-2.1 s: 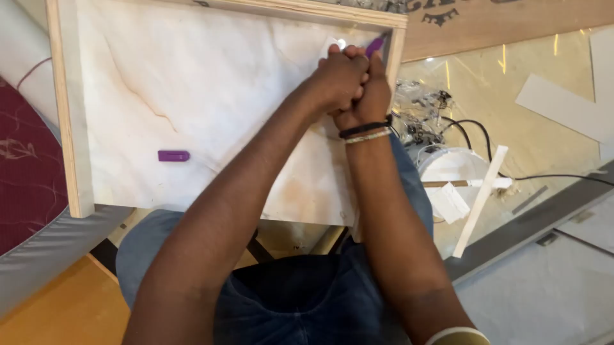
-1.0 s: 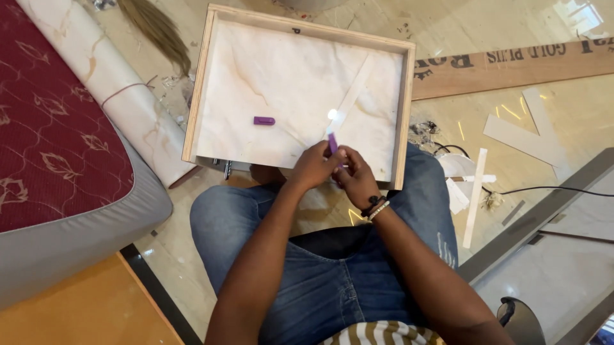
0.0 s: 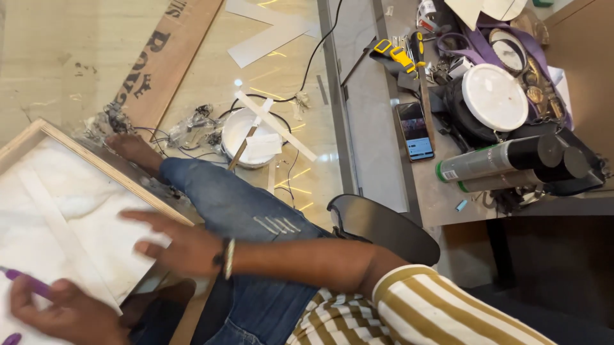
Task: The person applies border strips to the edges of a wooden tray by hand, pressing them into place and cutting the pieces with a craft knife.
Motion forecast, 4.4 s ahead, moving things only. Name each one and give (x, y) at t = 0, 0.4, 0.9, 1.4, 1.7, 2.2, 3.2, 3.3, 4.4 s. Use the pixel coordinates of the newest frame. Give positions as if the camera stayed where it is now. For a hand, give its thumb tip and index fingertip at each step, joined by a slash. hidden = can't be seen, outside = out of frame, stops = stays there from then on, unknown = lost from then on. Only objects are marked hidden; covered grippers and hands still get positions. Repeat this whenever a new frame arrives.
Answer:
left hand: (67, 283)/(30, 283) (58, 320)/(96, 253) (97, 298)/(117, 274) (65, 255)/(62, 249) (8, 251)/(11, 250) (10, 246)/(10, 247) (162, 253)/(157, 255) (153, 254)/(148, 256) (96, 253)/(93, 245)
right hand: (137, 248)/(126, 216) (176, 318)/(146, 283) (127, 235)/(123, 242) (97, 177)/(71, 183) (78, 140)/(51, 141) (144, 191)/(126, 195) (49, 179)/(52, 162) (33, 161)/(30, 143) (102, 178)/(93, 161)

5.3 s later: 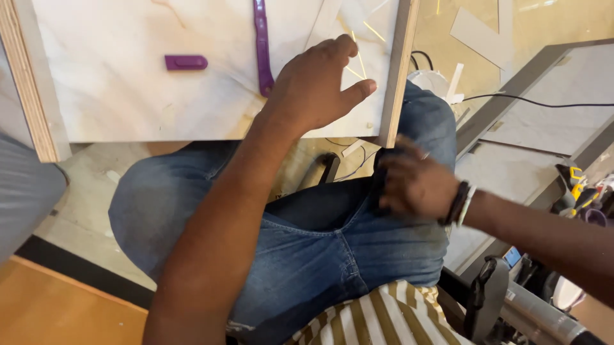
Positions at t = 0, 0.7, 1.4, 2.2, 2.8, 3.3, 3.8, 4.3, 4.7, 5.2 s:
left hand: (372, 85)/(351, 51) (378, 94)/(354, 64) (382, 97)/(358, 76) (385, 98)/(364, 67) (384, 97)/(362, 72) (387, 96)/(364, 71) (383, 108)/(365, 83) (340, 32)/(361, 47) (431, 125)/(420, 114) (389, 141)/(371, 122)
right hand: (385, 202)/(395, 193) (398, 95)/(449, 27) outside outside outside outside outside (366, 146)/(361, 119) (464, 6)/outside outside

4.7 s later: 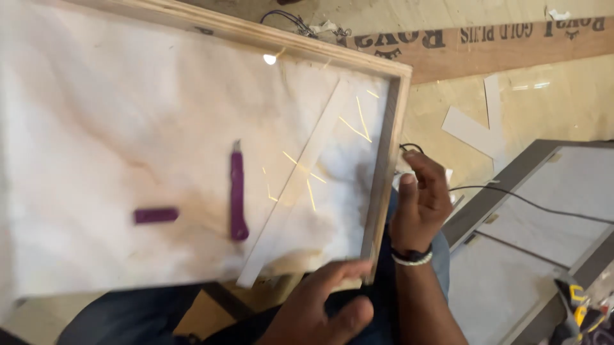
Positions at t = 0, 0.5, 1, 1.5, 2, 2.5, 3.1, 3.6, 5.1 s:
long white border strip: (296, 182) (296, 182) (296, 182) (296, 182) (279, 186) (264, 203) (341, 259) (355, 251) (355, 166)
left hand: (356, 314)/(360, 270) (337, 278)/(323, 247) (321, 307)/(311, 269) (323, 293)/(309, 260) (278, 221)/(258, 206) (261, 237)/(246, 227) (303, 282)/(301, 269) (268, 253)/(260, 244) (294, 244)/(271, 219)
right hand: (402, 175)/(407, 156) (401, 134)/(414, 111) (384, 71)/(391, 61) (371, 66)/(385, 51) (418, 200)/(390, 208) (377, 247)/(362, 247) (405, 286)/(416, 255) (427, 278)/(426, 275) (349, 171)/(358, 149)

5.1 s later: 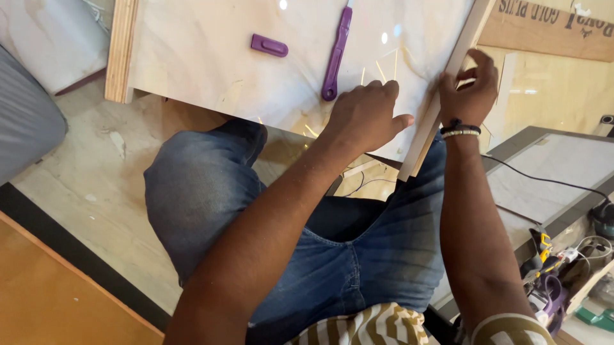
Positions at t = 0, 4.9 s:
long white border strip: (447, 81) (422, 106)
left hand: (411, 119)/(386, 99) (414, 164)/(414, 129)
right hand: (448, 79)/(469, 51) outside

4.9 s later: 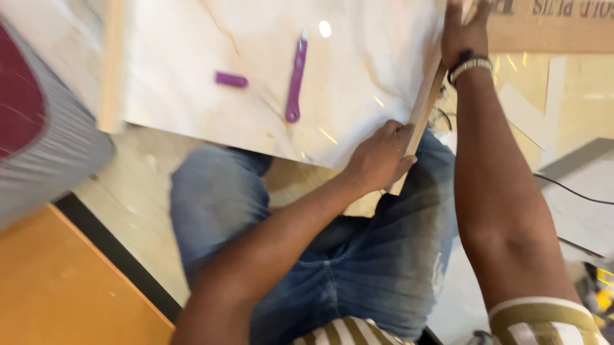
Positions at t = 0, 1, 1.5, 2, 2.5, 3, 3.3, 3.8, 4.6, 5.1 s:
long white border strip: (422, 101) (437, 104) (468, 170) outside (490, 132) (477, 173) (427, 186) (425, 157) (425, 153) (399, 166)
white glue spreader strip: hidden (497, 194) (497, 194) (497, 194) (497, 194) (497, 194) (497, 194) (497, 194) (498, 181) (521, 200)
left hand: (412, 159)/(411, 124) (421, 156)/(407, 140) (403, 214)/(399, 209) (345, 174)/(352, 176) (316, 167)/(332, 173) (447, 226)/(432, 207) (404, 208)/(401, 212) (408, 184)/(407, 177) (415, 178)/(411, 173) (393, 179)/(395, 175)
right hand: outside (429, 169)/(425, 155) (436, 167)/(436, 153) outside (517, 146)/(505, 147) (480, 168)/(473, 167) outside/(601, 175) (464, 190)/(472, 187) (454, 193)/(460, 194) (483, 221)/(484, 217)

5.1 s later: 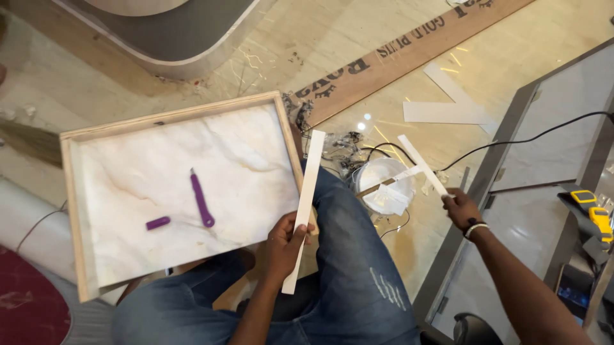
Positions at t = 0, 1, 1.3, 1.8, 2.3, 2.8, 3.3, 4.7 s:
long white border strip: (304, 211) (328, 217) (379, 151) (404, 153) (394, 161) (340, 158) (267, 246) (152, 319)
white glue spreader strip: (429, 172) (428, 174) (445, 158) (461, 167) (472, 199) (493, 224) (458, 262) outside
left hand: (303, 223)/(308, 217) (328, 216)/(330, 220) (376, 159)/(376, 165) (406, 154)/(405, 157) (395, 162)/(395, 164) (343, 172)/(344, 171) (265, 254)/(274, 245) (152, 336)/(169, 313)
right hand: (442, 196)/(445, 191) (409, 176)/(405, 172) (422, 162)/(416, 160) (433, 177)/(433, 169) (461, 212)/(448, 209) (465, 209)/(449, 206) (449, 200)/(428, 190) (218, 268)/(190, 249)

